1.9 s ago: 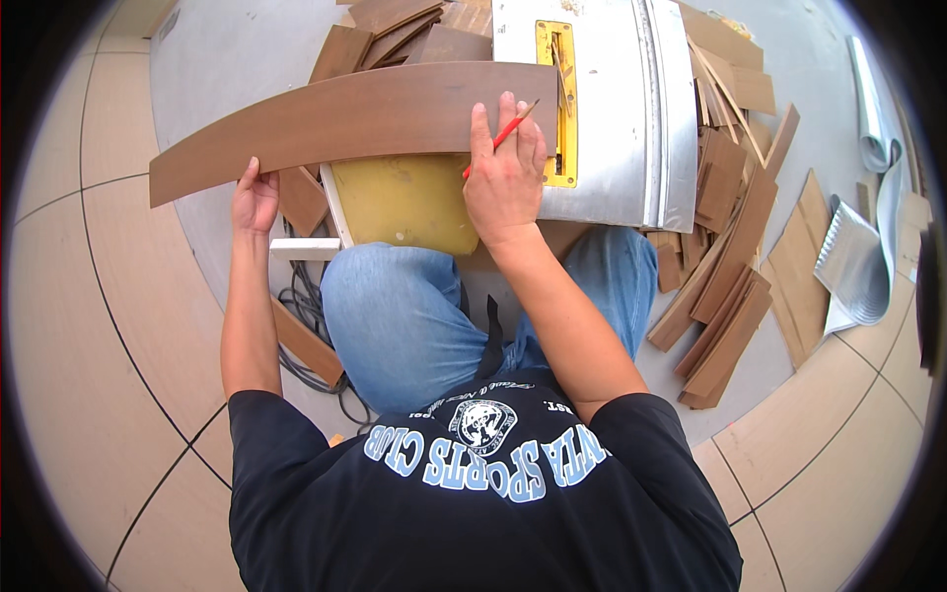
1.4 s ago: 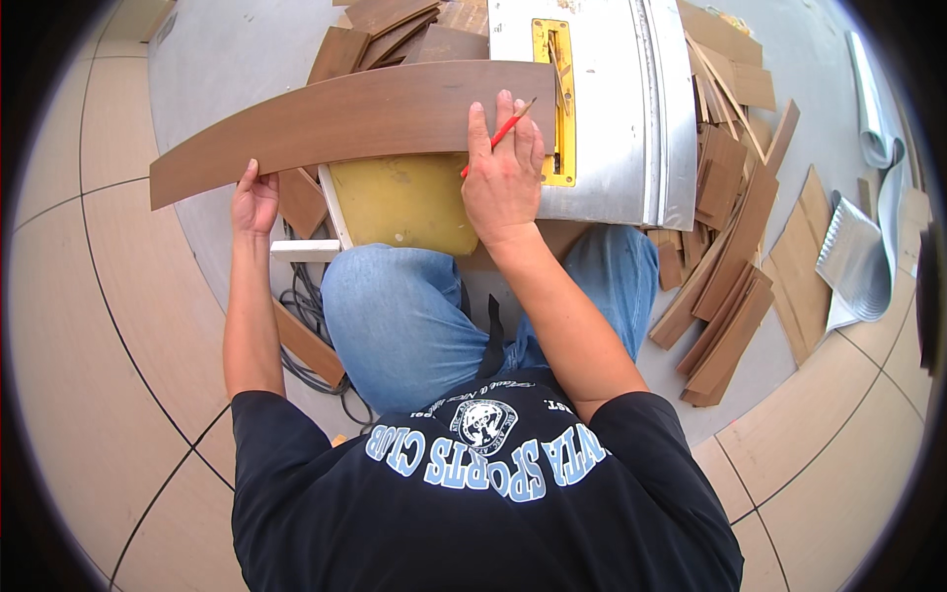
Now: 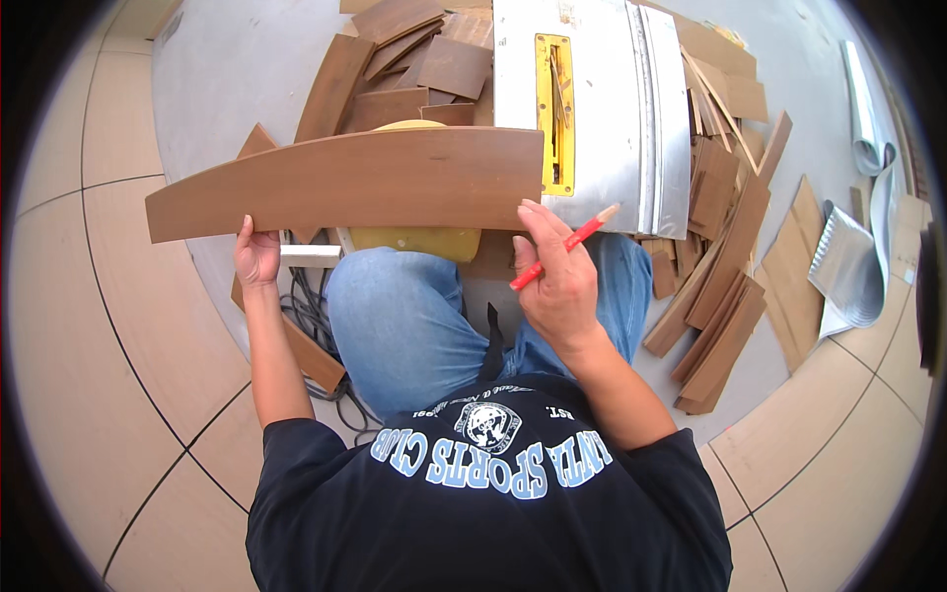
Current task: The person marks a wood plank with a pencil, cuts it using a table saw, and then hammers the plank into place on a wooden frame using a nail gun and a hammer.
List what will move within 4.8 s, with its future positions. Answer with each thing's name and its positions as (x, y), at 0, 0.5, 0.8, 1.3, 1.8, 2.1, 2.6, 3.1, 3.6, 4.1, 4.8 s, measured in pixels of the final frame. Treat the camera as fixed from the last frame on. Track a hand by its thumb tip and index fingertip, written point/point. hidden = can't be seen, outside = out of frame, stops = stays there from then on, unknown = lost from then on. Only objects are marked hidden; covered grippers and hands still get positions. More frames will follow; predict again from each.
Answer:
long brown wood plank: (348, 181) (356, 197) (366, 202) (340, 155) (288, 222) (244, 203) (181, 46) outside (784, 297) (713, 559) outside
red pencil: (565, 246) (645, 208) (659, 257) (700, 280) (670, 239) (630, 191) (433, 38) (706, 378) (807, 405) hidden hidden
short brown wood plank: (306, 352) (306, 352) (306, 352) (306, 352) (306, 352) (306, 352) (306, 352) (289, 332) (264, 332) outside outside
left hand: (247, 219)/(251, 200) (201, 232)/(203, 204) (191, 217)/(194, 191) (152, 226)/(157, 197) (135, 289)/(138, 250) (169, 251)/(179, 202) (264, 191)/(310, 102) (294, 330)/(286, 343) (266, 324)/(261, 320) (287, 405)/(285, 207) outside
right hand: (519, 242)/(526, 209) (602, 150)/(563, 164) (638, 192)/(594, 193) (659, 266)/(673, 244) outside/(638, 2) outside/(637, 14) (381, 101)/(403, 39) (607, 360)/(645, 315) (813, 379)/(781, 397) outside/(664, 579) outside

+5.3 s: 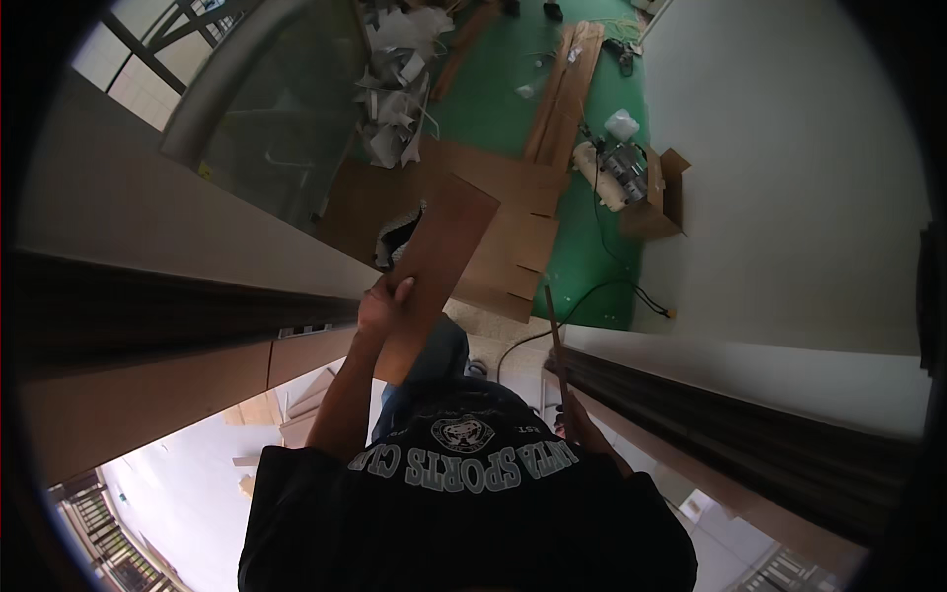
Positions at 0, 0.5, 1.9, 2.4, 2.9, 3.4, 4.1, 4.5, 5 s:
long brown wood plank: (559, 363) (576, 222) outside outside outside outside outside outside (717, 7)
short brown wood plank: (436, 274) (444, 76) outside outside outside outside outside outside outside
left hand: (409, 280)/(393, 288) (413, 54)/(416, 76) outside outside outside outside outside outside outside
right hand: (569, 389)/(553, 406) (580, 227)/(564, 248) outside outside outside outside outside outside (717, 4)/(710, 2)

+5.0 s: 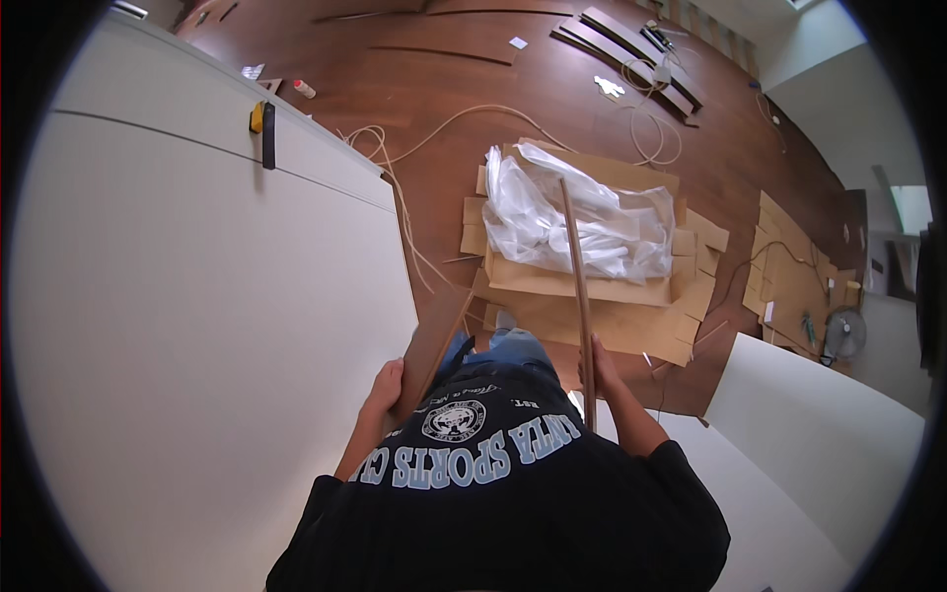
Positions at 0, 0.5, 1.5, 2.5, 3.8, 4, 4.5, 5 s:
long brown wood plank: (583, 308) (580, 213) (716, 87) (795, 145) (714, 33) (708, 35) (699, 40) (697, 31)
short brown wood plank: (431, 348) (429, 201) (584, 9) (747, 50) (679, 37) (674, 43) stops
left hand: (399, 358)/(403, 363) (401, 183)/(403, 201) outside/(575, 5) (748, 34)/(744, 46) (677, 29)/(671, 33) (673, 37)/(669, 42) (674, 42)/(671, 45) (687, 17)/(684, 13)
right hand: (597, 333)/(583, 351) (589, 243)/(571, 262) (719, 91)/(704, 93) (807, 151)/(802, 166) (723, 31)/(724, 34) (721, 35)/(721, 37) stops

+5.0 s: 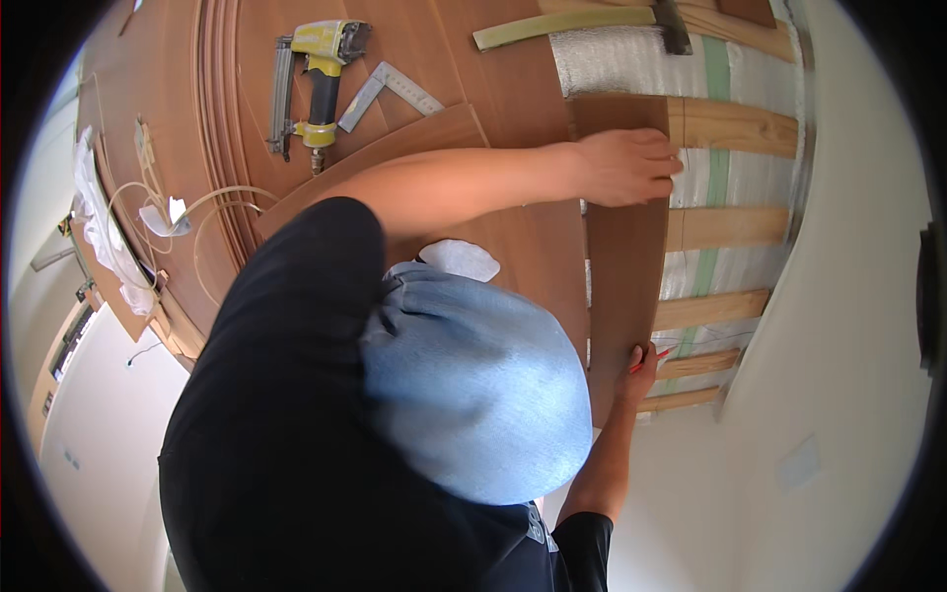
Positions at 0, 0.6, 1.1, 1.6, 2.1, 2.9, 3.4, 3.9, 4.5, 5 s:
long brown wood plank: (626, 252) (625, 256) (614, 264) (609, 310) (602, 302) (610, 333) (612, 272) (613, 264) (607, 261) (612, 336)
red pencil: (651, 360) (650, 365) (624, 351) (649, 360) (562, 353) (622, 374) (623, 388) (627, 394) (621, 395) (613, 375)
white paper scrap: hidden (660, 365) (660, 365) (651, 350) (520, 381) (518, 358) stops
left hand: (648, 199)/(662, 185) (663, 221)/(656, 204) (647, 198)/(646, 184) (639, 177)/(653, 172) (627, 180)/(653, 172) (601, 201)/(651, 186) (642, 223)/(651, 199) (650, 228)/(647, 205) (643, 215)/(635, 202) (632, 185)/(653, 177)
right hand: (637, 346)/(645, 338) (637, 350)/(647, 344) (629, 339)/(640, 335) (643, 361)/(648, 358) (559, 374)/(564, 369) (624, 374)/(629, 374) (628, 381)/(631, 378) (625, 388)/(629, 384) (620, 386)/(625, 384) (617, 374)/(631, 378)

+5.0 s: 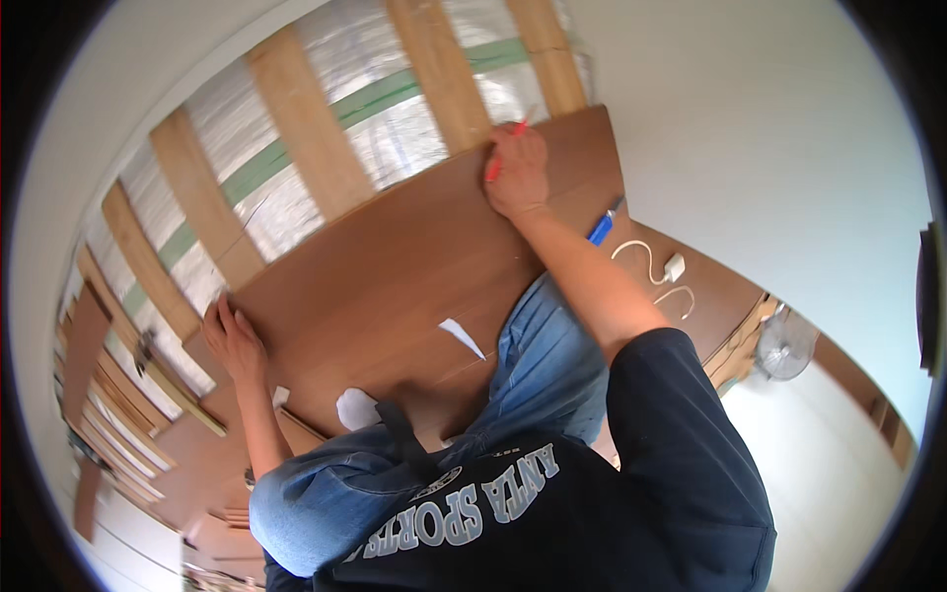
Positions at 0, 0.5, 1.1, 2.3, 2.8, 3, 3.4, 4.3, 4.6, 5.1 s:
long brown wood plank: (402, 226) (407, 206) (379, 222) (291, 328) (305, 301) (302, 302) (296, 313) (243, 385) stops
red pencil: (507, 149) (470, 143) (454, 138) (343, 322) stops
claw hammer: (175, 388) (175, 388) (175, 388) (291, 279) (421, 122) (419, 115) (387, 82) (333, 118) stops
yellow pneumatic nail gun: (265, 492) (265, 492) (265, 492) (265, 492) (265, 492) (265, 492) (265, 492) (279, 484) (277, 478) (224, 514)
left hand: (238, 313)/(223, 295) (274, 349)/(234, 330) (276, 357)/(237, 331) (258, 352)/(264, 336) (233, 297)/(234, 295) (234, 296)/(235, 294) (252, 301)/(251, 298) (291, 462)/(287, 478) (294, 452)/(282, 471) (243, 482)/(224, 493)
right hand: (495, 155)/(495, 131) (473, 162)/(472, 128) (460, 156)/(461, 126) (241, 278)/(253, 268) (465, 104)/(449, 78) (459, 109)/(439, 87) (419, 88)/(403, 64) (573, 271)/(575, 258) (554, 326)/(572, 285) (426, 408)/(408, 390)

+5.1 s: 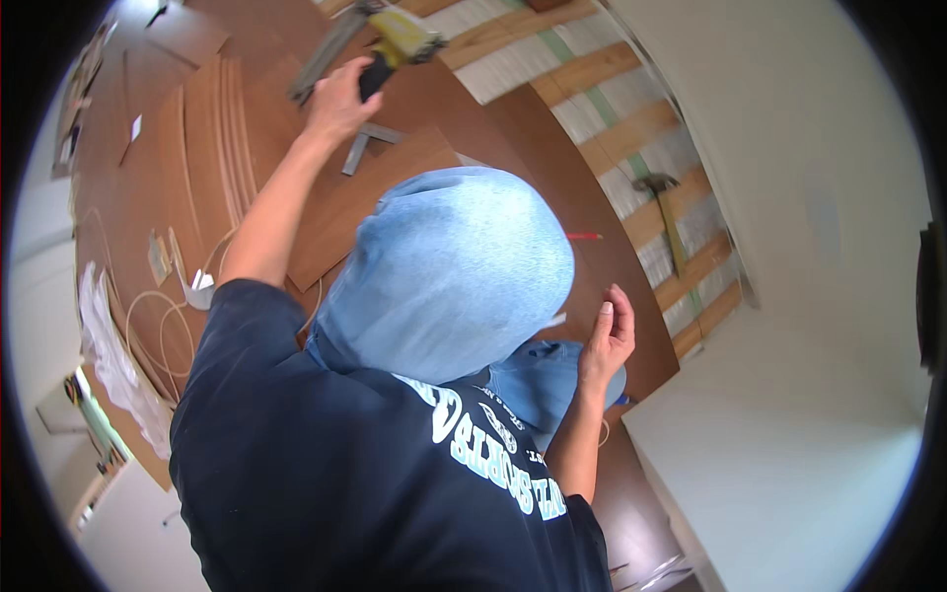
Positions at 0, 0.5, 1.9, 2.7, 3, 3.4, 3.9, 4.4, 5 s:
yellow pneumatic nail gun: (377, 56) (503, 29) (563, 88) (564, 87) (573, 94) (576, 79) (524, 80) (527, 67) (583, 71)
left hand: (377, 95)/(368, 64) (480, 82)/(504, 55) (558, 118)/(574, 118) (573, 153)/(582, 159) (577, 159)/(586, 170) (566, 171)/(573, 172) (550, 173)/(559, 169) (548, 184)/(544, 184) (546, 189)/(550, 190)
right hand: (610, 307)/(612, 293) (560, 162)/(565, 145) (579, 88)/(567, 103) (575, 89)/(570, 99) (582, 95)/(576, 103) (577, 88)/(574, 90) (531, 87)/(525, 91) (537, 74)/(528, 78) (582, 84)/(582, 81)

